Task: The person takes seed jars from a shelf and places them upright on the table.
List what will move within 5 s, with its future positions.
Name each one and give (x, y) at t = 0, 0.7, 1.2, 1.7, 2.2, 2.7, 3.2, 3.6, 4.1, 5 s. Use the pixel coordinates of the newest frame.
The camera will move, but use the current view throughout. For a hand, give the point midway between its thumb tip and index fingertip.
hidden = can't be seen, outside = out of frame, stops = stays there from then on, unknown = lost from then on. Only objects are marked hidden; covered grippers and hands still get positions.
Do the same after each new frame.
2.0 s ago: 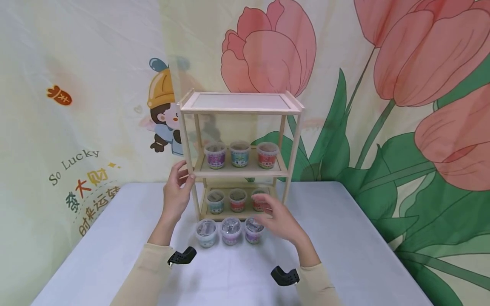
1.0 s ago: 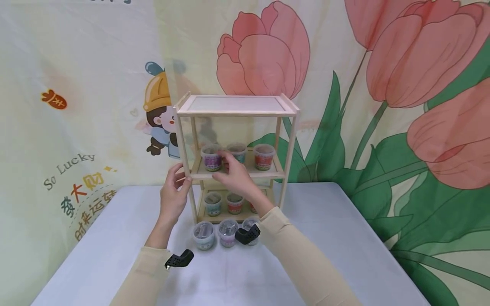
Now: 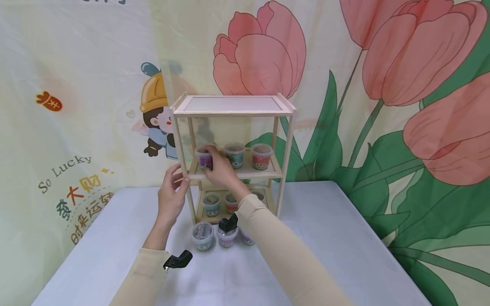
seed jar with purple label: (206, 157) (204, 158) (203, 163) (227, 174) (262, 198) (276, 206) (279, 212) (278, 216) (276, 222) (275, 229)
right hand: (202, 158) (199, 158) (197, 163) (222, 179) (259, 203) (272, 211) (276, 216) (275, 220) (273, 226) (272, 233)

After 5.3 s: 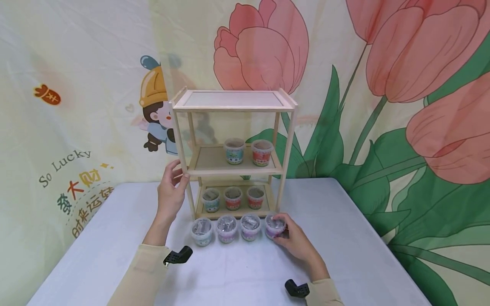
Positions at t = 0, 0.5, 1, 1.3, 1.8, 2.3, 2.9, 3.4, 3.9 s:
right hand: (272, 230) (272, 230) (274, 228) (269, 209) (243, 170) (232, 155) (226, 153) (226, 155) (230, 162)

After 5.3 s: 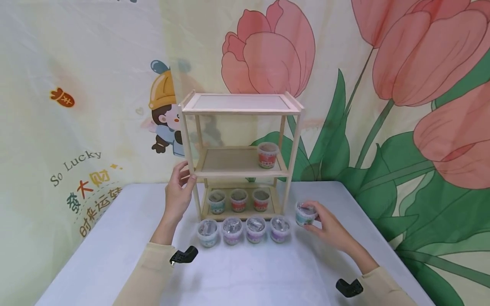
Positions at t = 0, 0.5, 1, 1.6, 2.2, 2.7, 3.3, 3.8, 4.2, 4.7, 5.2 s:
seed jar with teal label: (305, 213) (306, 219) (305, 226) (303, 229) stops
seed jar with red label: (267, 155) (267, 155) (267, 155) (267, 155) (267, 155) (267, 155) (267, 154) (264, 154) (257, 159) (252, 173) (248, 193)
right hand: (303, 217) (302, 223) (302, 230) (301, 233) (304, 225) (276, 180) (264, 153) (258, 153) (251, 159) (244, 176) (241, 196)

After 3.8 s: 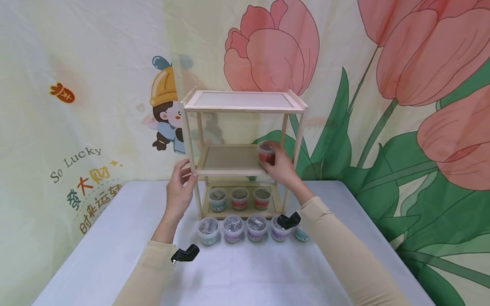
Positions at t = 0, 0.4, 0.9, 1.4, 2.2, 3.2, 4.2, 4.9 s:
seed jar with red label: (266, 153) (260, 157) (255, 172) (250, 192) (240, 222) (226, 245) (222, 250) (222, 252)
right hand: (261, 152) (253, 158) (247, 175) (243, 195) (233, 226) (218, 252) (215, 256) (218, 259)

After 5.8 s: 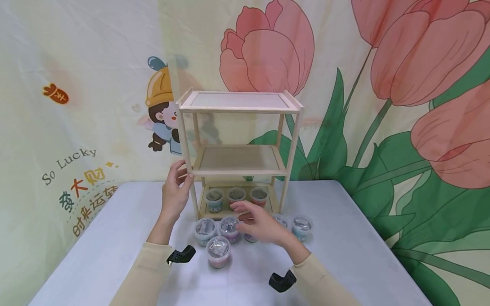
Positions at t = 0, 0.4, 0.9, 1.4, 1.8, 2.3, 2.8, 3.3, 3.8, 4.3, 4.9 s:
seed jar with teal label: (214, 201) (214, 201) (214, 201) (213, 200) (212, 200) (209, 200) (215, 199) (230, 198) (243, 208) (249, 226) (245, 245)
right hand: (230, 219) (220, 204) (214, 203) (209, 203) (207, 202) (204, 201) (211, 197) (226, 200) (241, 211) (247, 228) (243, 246)

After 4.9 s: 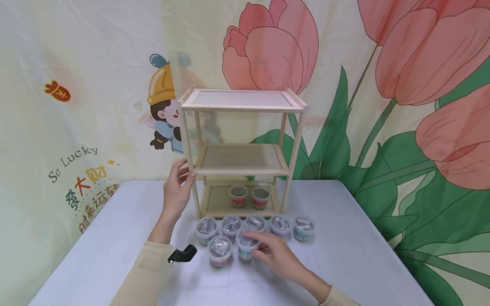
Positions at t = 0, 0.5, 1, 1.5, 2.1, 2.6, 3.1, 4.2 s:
right hand: (246, 246) (244, 250) (243, 251) (246, 253) (254, 242) (249, 208) (242, 198) (231, 199)

